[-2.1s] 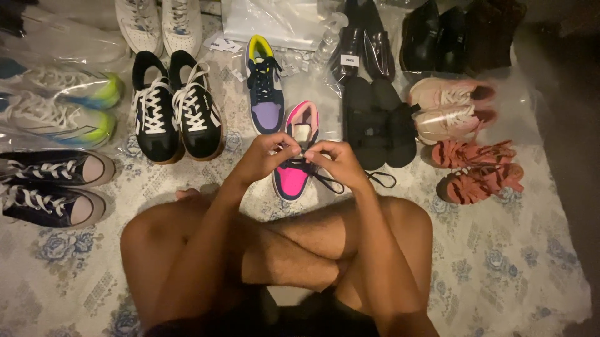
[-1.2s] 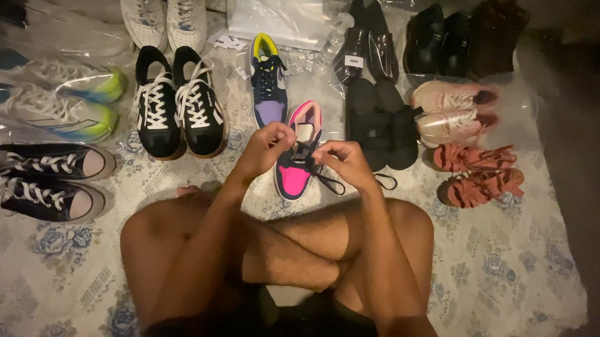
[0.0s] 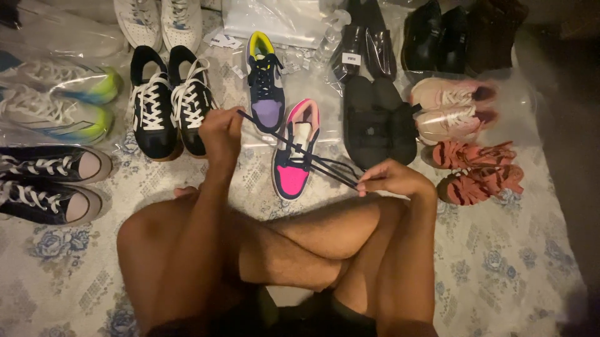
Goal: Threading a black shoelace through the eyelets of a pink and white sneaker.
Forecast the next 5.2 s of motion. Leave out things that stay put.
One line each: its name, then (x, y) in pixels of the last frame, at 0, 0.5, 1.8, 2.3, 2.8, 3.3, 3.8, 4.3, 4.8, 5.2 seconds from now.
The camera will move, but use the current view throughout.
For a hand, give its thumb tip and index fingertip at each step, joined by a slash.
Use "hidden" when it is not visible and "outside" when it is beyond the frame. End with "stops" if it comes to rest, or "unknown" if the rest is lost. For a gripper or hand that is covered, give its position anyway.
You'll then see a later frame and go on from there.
black shoelace: (305, 155) (306, 166) (307, 166) (292, 162) (292, 162) (296, 163) (299, 160) (294, 155) stops
left hand: (242, 109)/(243, 117) (281, 155)/(285, 145) (286, 155)/(284, 152) (287, 155)/(286, 150) (288, 154)/(287, 146) (288, 156)/(288, 147) (288, 145)/(288, 143) (231, 99)/(236, 103) (221, 105)/(223, 108) (238, 116)/(240, 114)
right hand: (362, 189)/(358, 189) (335, 173)/(331, 165) (327, 167)/(324, 160) (296, 158)/(290, 154) (296, 159)/(296, 158) (305, 160)/(304, 159) (320, 165)/(318, 166) (321, 165)/(319, 164) (333, 167)/(330, 167) (367, 172)/(364, 173)

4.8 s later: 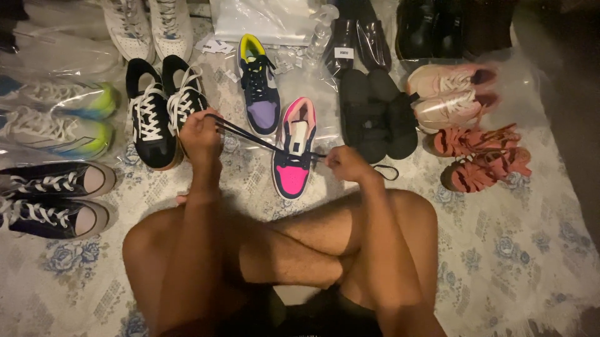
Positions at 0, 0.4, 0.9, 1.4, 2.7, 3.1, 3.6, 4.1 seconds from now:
left hand: (212, 111)/(214, 113) (232, 121)/(233, 119) (258, 133)/(256, 136) (254, 123)/(252, 134) (240, 132)/(248, 133) (247, 144)/(250, 147) (270, 152)/(296, 135) (272, 149)/(296, 134)
right hand: (330, 165)/(328, 165) (365, 167)/(362, 169) (385, 162)/(382, 162) (305, 152)/(301, 153) (312, 153)/(311, 153) (321, 148)/(318, 151) (305, 149)/(300, 144) (303, 156)/(305, 157)

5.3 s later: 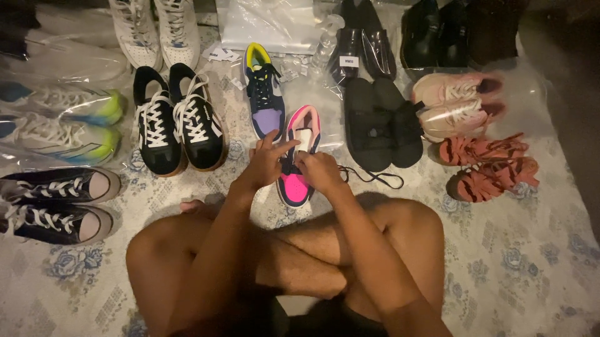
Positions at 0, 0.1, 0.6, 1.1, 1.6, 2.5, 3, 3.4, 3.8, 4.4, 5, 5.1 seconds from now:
black shoelace: (293, 168) (294, 168) (309, 170) (300, 168) (300, 169) (297, 168) (294, 166) (293, 168) (295, 167) (301, 169) (305, 169) (306, 169)
left hand: (277, 163)/(299, 142) (276, 163)/(299, 142) (282, 167)/(298, 144) (291, 166)/(291, 164) (294, 162)/(293, 162) (291, 166)/(291, 164) (292, 165)/(291, 161) (295, 162)/(292, 162) (288, 160)/(302, 154) (290, 164)/(303, 152) (296, 165)/(298, 164) (298, 163)/(298, 162)
right hand: (301, 166)/(301, 164) (300, 165)/(303, 165) (331, 166)/(329, 167) (309, 167)/(309, 160) (308, 164)/(307, 163) (306, 167)/(304, 165) (299, 164)/(296, 163) (302, 166)/(298, 167) (305, 168)/(307, 170) (312, 163)/(315, 163) stops

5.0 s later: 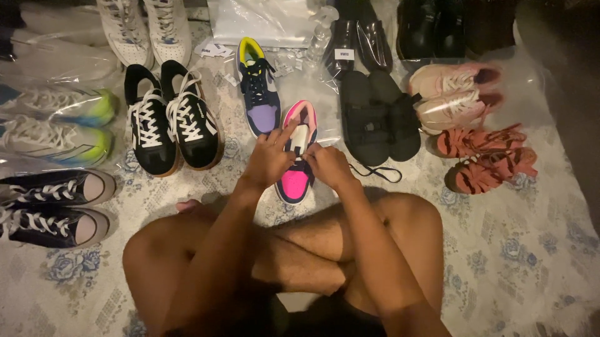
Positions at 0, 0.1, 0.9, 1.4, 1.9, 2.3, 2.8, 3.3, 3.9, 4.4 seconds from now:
black shoelace: (300, 165) (300, 165) (300, 165) (300, 165) (292, 166) (293, 166) (299, 165) (306, 162) (296, 152) (288, 149)
left hand: (291, 161)/(292, 160) (293, 159)/(292, 158) (290, 150)/(303, 139) (293, 170)/(300, 145) (292, 178)/(298, 145) (287, 174)/(296, 145) (286, 174)/(297, 147) (305, 165)/(300, 154) (227, 109)/(264, 142) (192, 106)/(221, 131)
right hand: (308, 160)/(310, 157) (308, 159)/(310, 157) (309, 159)/(309, 158) (312, 160)/(316, 168) (297, 161)/(296, 165) (298, 165)/(305, 167) (308, 162)/(311, 162) (316, 154)/(321, 154) (321, 148)/(327, 157) (327, 144)/(328, 156)

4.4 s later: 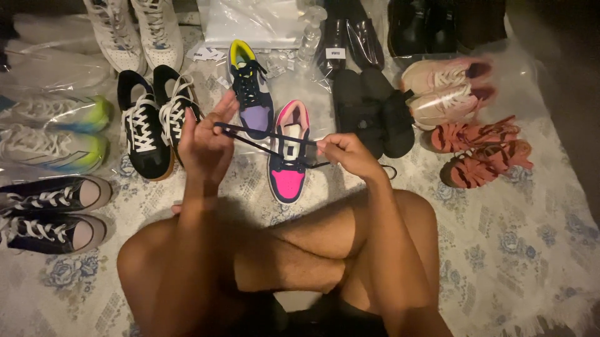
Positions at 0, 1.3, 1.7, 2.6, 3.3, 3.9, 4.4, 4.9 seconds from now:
black shoelace: (281, 150) (290, 162) (290, 163) (285, 162) (284, 165) (288, 155) (293, 136) (307, 137)
left hand: (184, 109)/(213, 134) (274, 144)/(282, 137) (271, 143)/(275, 150) (224, 114)/(234, 121) (253, 124)/(265, 128) (259, 23)/(284, 13) outside outside
right hand: (321, 144)/(323, 156) (304, 154)/(302, 154) (306, 160)/(306, 157) (326, 127)/(324, 143) (363, 108)/(320, 106) (366, 42)/(354, 71) (399, 16)/outside outside

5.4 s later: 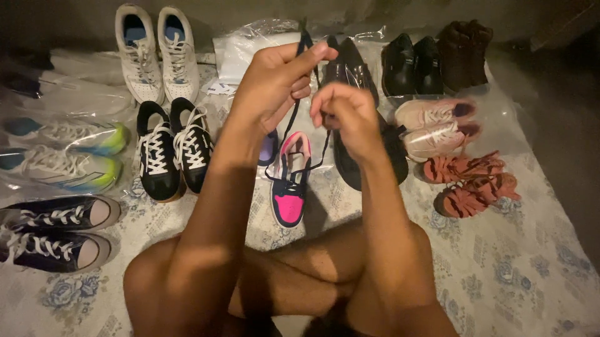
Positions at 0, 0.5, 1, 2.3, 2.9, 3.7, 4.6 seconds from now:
black shoelace: (302, 163) (307, 145) (308, 155) (307, 152) (311, 129) (342, 102) (326, 106)
left hand: (320, 50)/(331, 59) (327, 87)/(325, 103) (321, 115)/(324, 107) (329, 89)/(331, 81) (299, 59)/(337, 63) (289, 187)/(296, 202) (289, 209)/(295, 197)
right hand: (329, 106)/(315, 111) (330, 79)/(323, 72) (315, 96)/(308, 95) (319, 105)/(323, 100) (328, 71)/(325, 70) outside/(400, 3) (354, 18)/(354, 12)

